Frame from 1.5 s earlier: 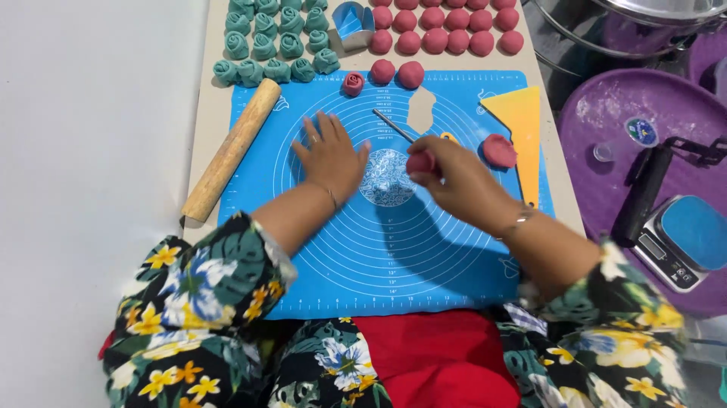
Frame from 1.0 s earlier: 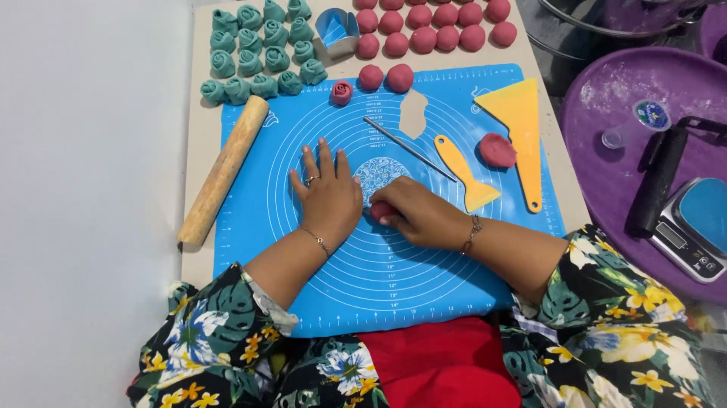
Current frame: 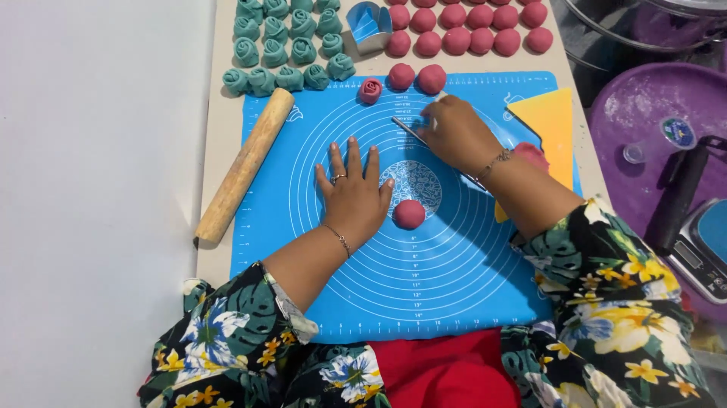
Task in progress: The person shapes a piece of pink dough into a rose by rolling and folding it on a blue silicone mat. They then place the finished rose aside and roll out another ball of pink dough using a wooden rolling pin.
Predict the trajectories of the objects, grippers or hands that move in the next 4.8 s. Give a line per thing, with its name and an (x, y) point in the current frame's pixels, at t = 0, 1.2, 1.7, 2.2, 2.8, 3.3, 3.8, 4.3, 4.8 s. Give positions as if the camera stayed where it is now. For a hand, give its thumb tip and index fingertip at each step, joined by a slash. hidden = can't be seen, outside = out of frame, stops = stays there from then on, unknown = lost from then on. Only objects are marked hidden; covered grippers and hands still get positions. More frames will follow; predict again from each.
wooden rolling pin: (244, 167) (244, 167) (244, 167) (245, 165) (357, 187) (370, 193) (398, 195) (409, 222) (436, 157)
thin metal rod: (432, 147) (468, 163) (456, 169) (452, 147) (486, 134) (509, 151) stops
small yellow scraper: (500, 207) (500, 207) (500, 207) (487, 153) (496, 207) (511, 154) stops
left hand: (389, 179)/(373, 150) (391, 181)/(374, 150) (291, 148)/(288, 133) (260, 159)/(242, 144) (354, 199)/(374, 170) (373, 200)/(383, 180) (356, 211)/(361, 193) (385, 234)/(383, 213) (409, 204)/(407, 183)
right hand: (423, 128)/(425, 116) (461, 156)/(477, 180) (494, 111)/(515, 125) (436, 180)/(430, 159) (494, 171)/(470, 139) (440, 188)/(425, 168) (465, 187)/(444, 169) (438, 215)/(441, 196) (461, 189)/(477, 166)

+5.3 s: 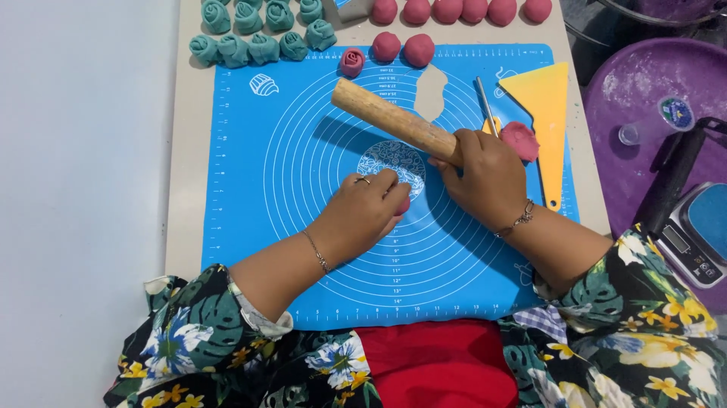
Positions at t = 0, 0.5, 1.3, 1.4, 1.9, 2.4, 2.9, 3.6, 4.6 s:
pink dough ball: (401, 204) (385, 170) stops
wooden rolling pin: (418, 133) (423, 128) (407, 146) (396, 163) (402, 155) (401, 169) (400, 162) (395, 161) (398, 169)
left hand: (399, 212)/(408, 190) (390, 183)/(389, 149) (384, 165)/(374, 137) (386, 170)/(356, 125) (381, 169)/(342, 129) (396, 216)/(343, 157) (388, 189)/(339, 142) (367, 156)/(344, 118) (384, 180)/(348, 131)
right hand: (440, 163)/(453, 139) (441, 158)/(457, 135) (436, 162)/(440, 139) (424, 175)/(428, 150) (425, 154)/(438, 124) (415, 187)/(442, 135) (424, 163)/(439, 125) (431, 134)/(433, 116) (424, 172)/(413, 134)

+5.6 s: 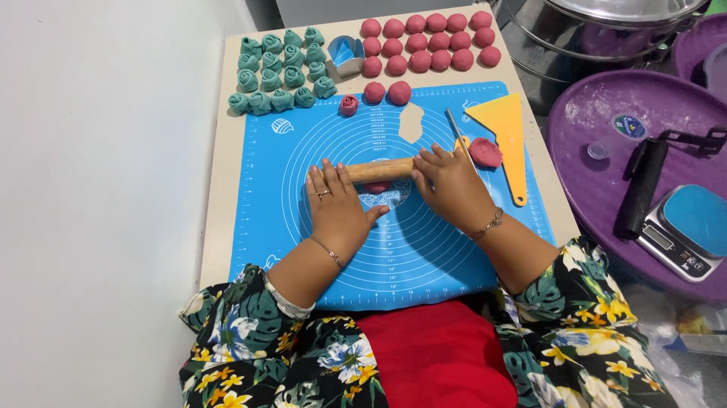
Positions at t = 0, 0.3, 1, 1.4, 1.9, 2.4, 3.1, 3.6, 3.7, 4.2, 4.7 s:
left hand: (388, 208)/(338, 169) (383, 187)/(340, 151) (378, 186)/(339, 173) (374, 179)/(337, 158) (374, 182)/(338, 161) (372, 187)/(343, 179) (372, 186)/(345, 180) (380, 183)/(344, 174) (383, 191)/(345, 183) (378, 185)/(342, 163) (378, 196)/(344, 158)
right hand: (413, 172)/(410, 160) (408, 171)/(413, 147) (419, 166)/(418, 161) (409, 169)/(409, 151) (414, 170)/(411, 156) (417, 170)/(418, 169) (420, 171)/(422, 168) (422, 162)/(420, 158) (426, 164)/(424, 167) (412, 173)/(409, 153) (411, 179)/(408, 151)

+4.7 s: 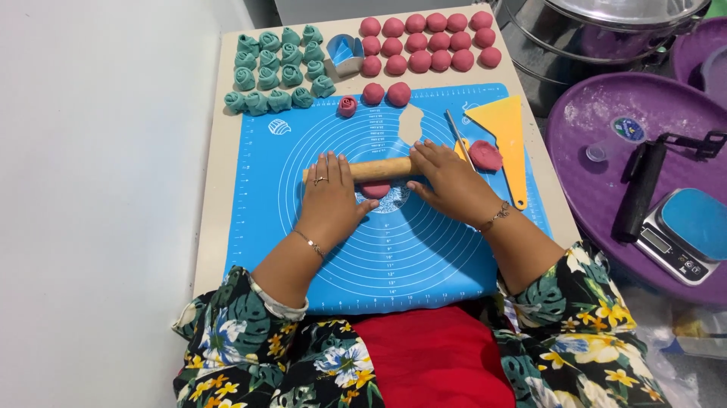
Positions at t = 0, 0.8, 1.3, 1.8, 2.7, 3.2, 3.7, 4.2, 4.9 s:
wooden rolling pin: (378, 170) (379, 172) (377, 174) (378, 183) (378, 193) (375, 169) (376, 180) (378, 189) (374, 167)
left hand: (377, 201)/(341, 162) (379, 199)/(342, 165) (376, 204)/(341, 167) (376, 209)/(343, 186) (369, 222)/(344, 196) (381, 197)/(339, 154) (378, 213)/(342, 175) (378, 220)/(348, 190) (379, 186)/(343, 152)
right hand: (410, 184)/(407, 155) (414, 181)/(410, 160) (412, 184)/(406, 157) (419, 184)/(410, 171) (419, 193)/(419, 186) (401, 180)/(408, 147) (417, 179)/(409, 163) (417, 179)/(422, 184) (402, 168)/(406, 147)

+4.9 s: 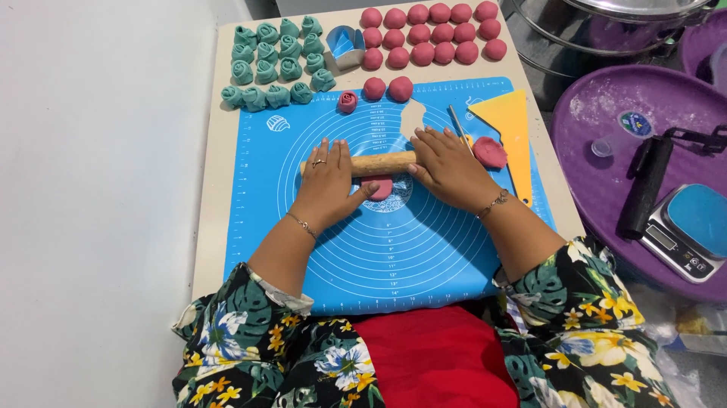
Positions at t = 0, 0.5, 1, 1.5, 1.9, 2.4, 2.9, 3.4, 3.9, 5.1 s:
wooden rolling pin: (376, 164) (378, 185) (378, 184) (377, 179) (376, 180) (374, 173) (377, 175) (377, 174) (377, 189) (376, 171)
left hand: (381, 185)/(344, 149) (389, 216)/(351, 182) (380, 216)/(351, 183) (380, 229)/(349, 178) (383, 218)/(346, 175) (380, 216)/(346, 161) (375, 207)/(349, 168) (381, 221)/(345, 168) (384, 224)/(350, 192) (378, 209)/(346, 161)
right hand: (405, 165)/(409, 143) (418, 177)/(420, 180) (419, 183)/(408, 169) (418, 174)/(413, 159) (408, 185)/(417, 161) (406, 185)/(412, 152) (408, 176)/(407, 157) (402, 184)/(407, 157) (414, 182)/(418, 181) (402, 184)/(403, 153)

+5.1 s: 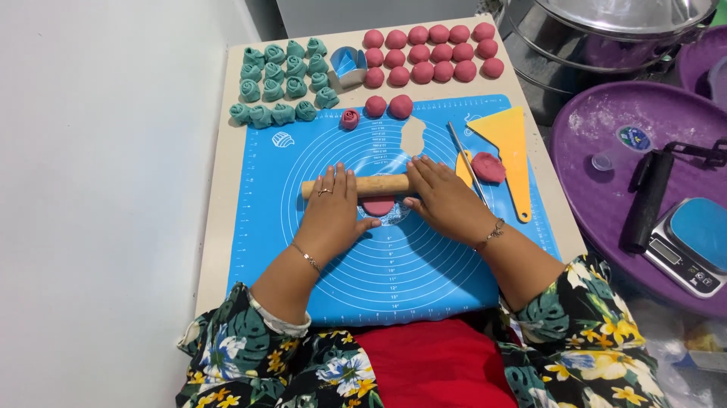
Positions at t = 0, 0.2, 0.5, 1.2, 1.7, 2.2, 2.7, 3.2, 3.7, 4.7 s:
wooden rolling pin: (377, 186) (379, 195) (380, 202) (379, 209) (378, 194) (378, 195) (373, 184) (377, 198) (376, 188) (376, 206)
left hand: (380, 222)/(348, 176) (378, 224)/(350, 193) (384, 232)/(354, 204) (382, 244)/(357, 220) (378, 230)/(351, 183) (364, 202)/(351, 193) (357, 165)/(336, 142) (367, 208)/(345, 175) (362, 175)/(342, 151) (371, 223)/(338, 187)
right hand: (403, 198)/(404, 169) (412, 196)/(405, 181) (413, 202)/(410, 193) (416, 210)/(418, 205) (413, 202)/(413, 176) (410, 195)/(408, 175) (402, 166)/(404, 142) (409, 211)/(405, 177) (401, 189)/(402, 155) (404, 237)/(408, 189)

